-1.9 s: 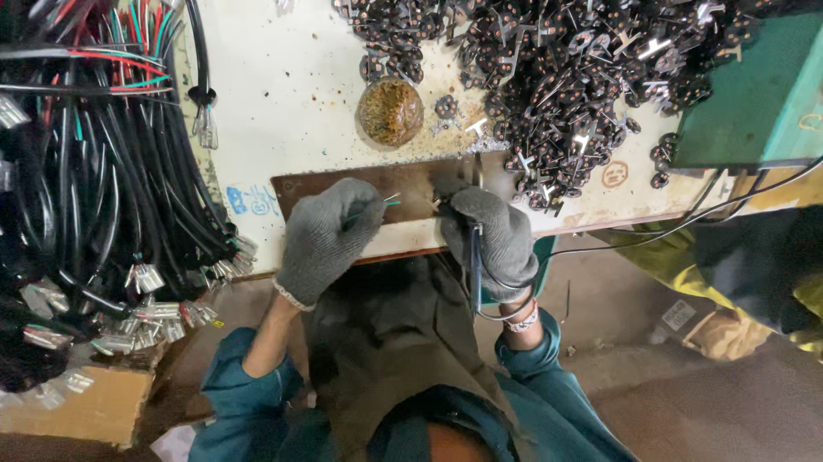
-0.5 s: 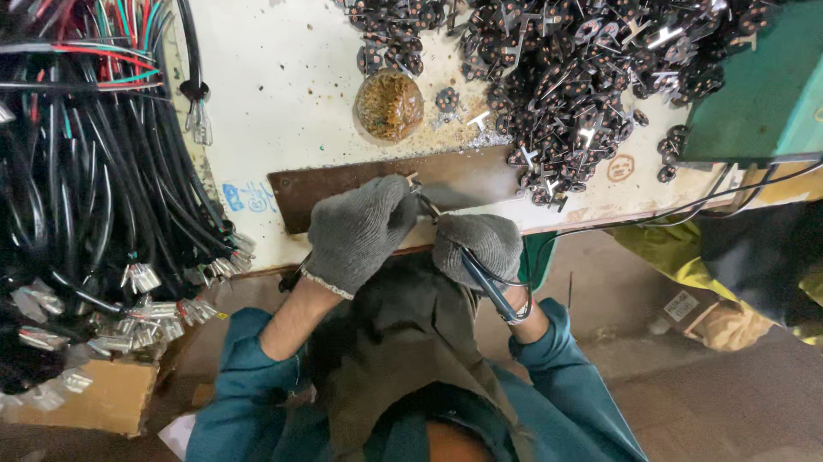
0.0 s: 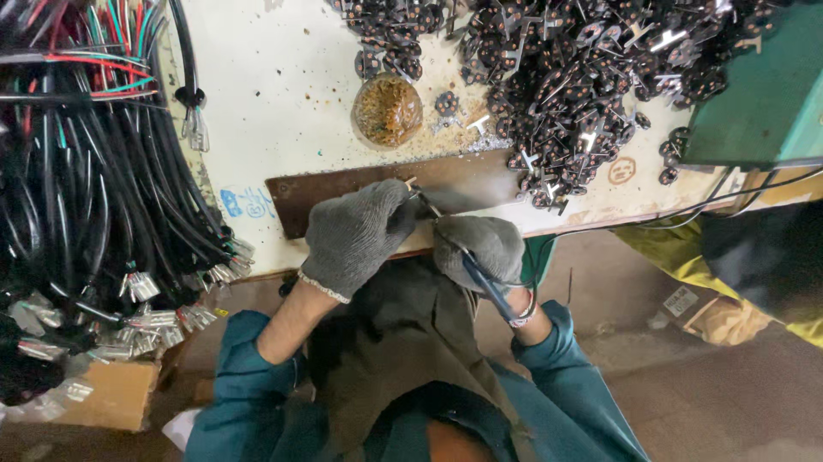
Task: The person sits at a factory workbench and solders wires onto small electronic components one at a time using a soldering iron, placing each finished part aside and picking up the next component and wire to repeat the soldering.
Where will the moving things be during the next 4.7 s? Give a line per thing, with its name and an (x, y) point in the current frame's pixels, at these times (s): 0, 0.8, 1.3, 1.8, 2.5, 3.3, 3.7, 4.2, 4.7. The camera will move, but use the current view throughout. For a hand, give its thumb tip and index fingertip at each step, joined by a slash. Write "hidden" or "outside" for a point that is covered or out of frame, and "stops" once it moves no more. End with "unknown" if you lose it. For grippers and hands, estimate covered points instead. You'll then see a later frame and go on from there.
soldering iron with blue handle: (473, 267) (472, 268) (532, 261) (491, 255) (467, 243) (470, 253) (479, 250) (478, 247) (478, 243)
black cable with colored wire ends: (291, 282) (291, 282) (291, 280) (291, 281) (296, 273) (375, 220) (392, 224) stops
round black component with metal T-tab: (411, 189) (412, 191) (413, 190) (411, 185) (410, 193) (385, 184) (398, 193) (394, 185) (402, 187)
left hand: (408, 212)/(400, 196) (408, 210)/(403, 196) (406, 201)/(405, 192) (408, 200)/(403, 193) (406, 209)/(393, 204) (386, 232)/(385, 223) (409, 231)/(405, 231) (403, 228)/(401, 226) (406, 235)/(400, 227)
right hand: (444, 233)/(443, 225) (430, 243)/(439, 233) (507, 245)/(502, 225) (467, 224)/(466, 211) (431, 205)/(465, 189) (414, 252)/(432, 220) (430, 235)/(465, 202) (424, 224)/(464, 199) (425, 228)/(454, 203)

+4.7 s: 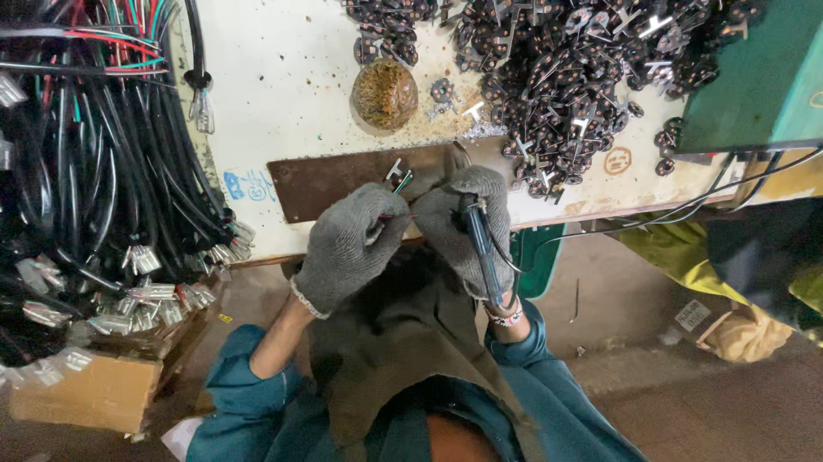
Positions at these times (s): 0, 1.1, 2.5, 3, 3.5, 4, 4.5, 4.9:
soldering iron with blue handle: (476, 234) (495, 238) (453, 240) (457, 238) (490, 263) (472, 270) stops
black cable with colored wire ends: (388, 208) (309, 100) (414, 207) (297, 267) (298, 259) (306, 262) (302, 265) (298, 268)
round black component with metal T-tab: (400, 175) (299, 75) (412, 192) stops
left hand: (404, 222)/(398, 214) (343, 126)/(334, 128) (409, 217)/(406, 208) (404, 203)/(399, 193) (406, 193)/(395, 193) (408, 200)/(400, 195) (408, 213)/(405, 200) (406, 211)/(407, 193)
right hand: (424, 219)/(452, 192) (458, 203)/(497, 190) (415, 224)/(439, 202) (415, 217)/(437, 196) (444, 230)/(459, 214) (442, 251)/(437, 237) (439, 253)/(440, 239) (439, 240)/(438, 231)

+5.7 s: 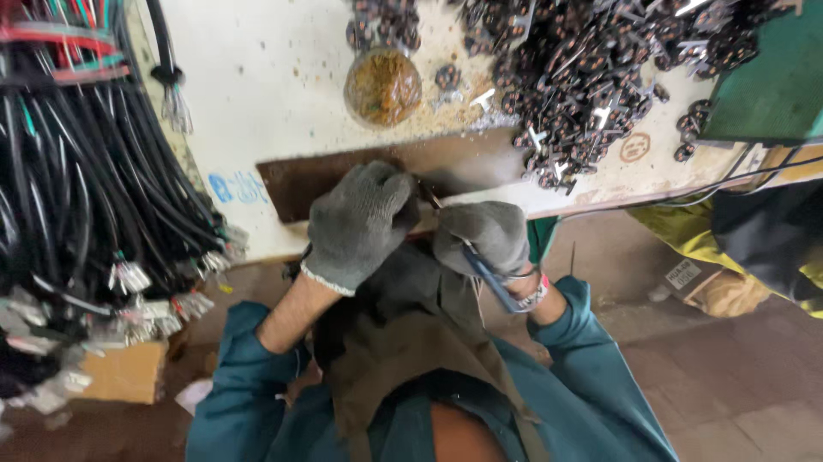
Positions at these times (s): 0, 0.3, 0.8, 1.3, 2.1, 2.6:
soldering iron with blue handle: (473, 259) (471, 256) (553, 245) (516, 183) (428, 242) (514, 260)
black cable with colored wire ends: (296, 267) (296, 267) (297, 266) (277, 269) (275, 276) (293, 261)
round black component with metal T-tab: (415, 184) (415, 183) (415, 186) (389, 181) (388, 180) (411, 181)
left hand: (408, 207)/(407, 187) (408, 199)/(406, 187) (409, 199)/(410, 184) (381, 197)/(381, 188) (378, 182)/(379, 184) (403, 191)/(401, 192)
right hand: (451, 230)/(439, 217) (428, 244)/(438, 217) (480, 224)/(488, 213) (499, 112)/(526, 105) (429, 200)/(426, 185) (462, 222)/(478, 209)

